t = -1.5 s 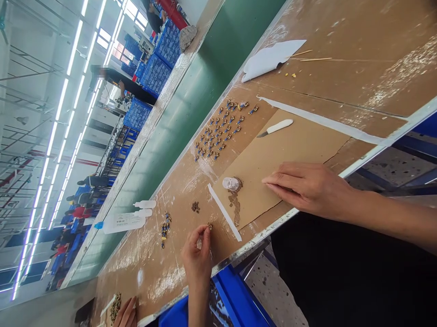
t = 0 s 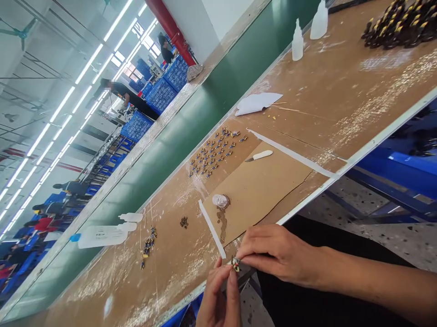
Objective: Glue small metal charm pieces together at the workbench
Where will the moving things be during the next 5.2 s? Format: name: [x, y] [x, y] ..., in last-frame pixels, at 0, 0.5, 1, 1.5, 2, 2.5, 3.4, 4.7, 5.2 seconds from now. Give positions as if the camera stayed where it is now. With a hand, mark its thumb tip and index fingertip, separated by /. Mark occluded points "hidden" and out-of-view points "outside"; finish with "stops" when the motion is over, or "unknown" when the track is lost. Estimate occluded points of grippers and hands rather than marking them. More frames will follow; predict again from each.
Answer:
small dark and gold metal charm: [235, 264] [246, 269] [248, 276] [252, 278] [258, 285] [255, 282] [250, 284] [249, 279] [248, 278]
left hand: [234, 280]/[229, 269] [242, 281]/[247, 278] [244, 286]/[252, 288] [242, 291]/[255, 295] unknown
right hand: [244, 261]/[236, 265] [257, 268]/[248, 269] [259, 276]/[249, 277] [253, 266]/[248, 270] [260, 280]/[253, 284] [256, 276]/[251, 282] [255, 281]/[250, 284] [251, 276]/[253, 281] [251, 276]/[250, 279]

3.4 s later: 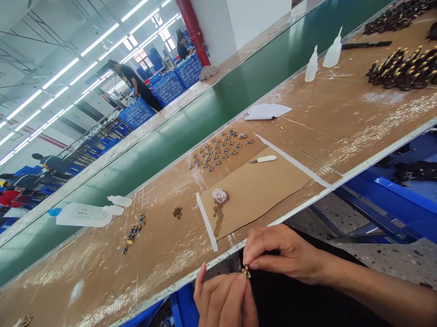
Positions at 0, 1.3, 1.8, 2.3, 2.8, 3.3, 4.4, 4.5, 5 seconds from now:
small dark and gold metal charm: [246, 271] [245, 266] [244, 265] [189, 209] [198, 173] hidden hidden hidden hidden
left hand: [237, 275]/[245, 281] [239, 272]/[245, 277] [239, 272]/[244, 275] [188, 219]/[184, 215] [194, 170]/[195, 174] [170, 216]/[172, 216] [181, 245]/[189, 238] [180, 247]/[187, 238] [175, 248]/[181, 239]
right hand: [253, 267]/[246, 270] [249, 262]/[248, 268] [248, 263]/[245, 266] [255, 190]/[249, 196] [250, 190]/[245, 197] [250, 197]/[247, 199] stops

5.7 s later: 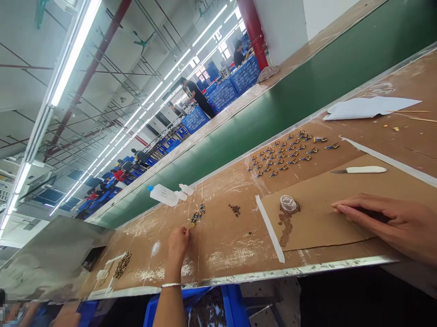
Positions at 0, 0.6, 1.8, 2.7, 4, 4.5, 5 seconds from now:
small dark and gold metal charm: hidden [210, 239] [265, 201] [288, 190] [270, 193] [250, 228] [250, 228]
left hand: [189, 227]/[187, 234] [207, 237]/[205, 234] [265, 203]/[257, 201] [286, 194]/[287, 192] [272, 196]/[265, 198] [252, 231]/[242, 232] [251, 229]/[242, 231]
right hand: [344, 211]/[336, 210] [343, 206]/[334, 210] [352, 200]/[339, 206] [354, 198]/[340, 205] [358, 197]/[344, 203] [357, 199]/[344, 206] [357, 199]/[345, 206]

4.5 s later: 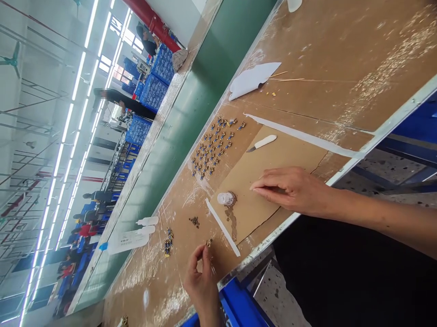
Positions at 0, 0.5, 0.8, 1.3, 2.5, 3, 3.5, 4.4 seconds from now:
small dark and gold metal charm: [209, 243] [209, 243] [209, 242] [209, 242] [213, 243] [215, 250] [223, 257] [248, 280]
left hand: [208, 249]/[206, 249] [207, 247]/[206, 248] [207, 248]/[206, 246] [206, 248]/[207, 246] [211, 249]/[208, 248] [211, 253]/[214, 252] [207, 255]/[218, 251] [250, 297]/[251, 293]
right hand: [258, 190]/[255, 196] [258, 190]/[256, 196] [257, 189]/[256, 197] [258, 189]/[256, 197] [258, 193]/[254, 197] [258, 199]/[254, 202] [258, 200]/[255, 202] [253, 277]/[249, 278]

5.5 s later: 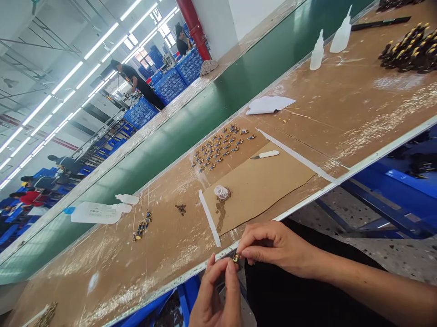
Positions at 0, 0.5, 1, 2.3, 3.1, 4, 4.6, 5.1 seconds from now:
small dark and gold metal charm: [236, 258] [239, 259] [243, 264] [227, 262] [235, 262] [203, 235] [229, 154] hidden
left hand: [230, 270]/[228, 264] [235, 274]/[237, 266] [237, 276]/[244, 276] [225, 268]/[221, 261] [230, 270]/[221, 263] [201, 239]/[194, 235] [228, 154]/[226, 156] [191, 167]/[191, 170]
right hand: [241, 254]/[240, 260] [244, 257]/[242, 260] [251, 261]/[244, 263] [242, 259]/[232, 261] [242, 262]/[234, 263] [247, 224]/[235, 224] [258, 182]/[251, 187] [260, 182]/[253, 185]

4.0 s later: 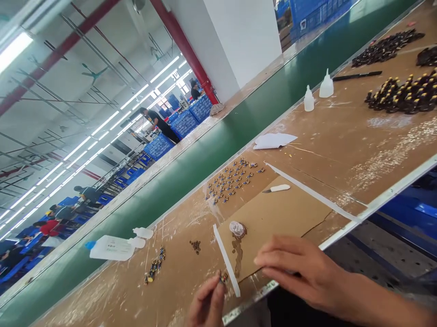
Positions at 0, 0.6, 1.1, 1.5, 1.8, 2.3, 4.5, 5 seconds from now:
small dark and gold metal charm: [223, 278] [243, 188] hidden hidden hidden hidden hidden hidden
left hand: [222, 283]/[214, 278] [242, 187]/[240, 189] [208, 201]/[208, 204] [193, 260]/[198, 258] [195, 257]/[200, 256] [210, 280]/[214, 275] [144, 318]/[143, 316] outside
right hand: [269, 269]/[257, 268] [275, 218]/[268, 224] [277, 220]/[270, 221] [275, 228]/[271, 228] stops

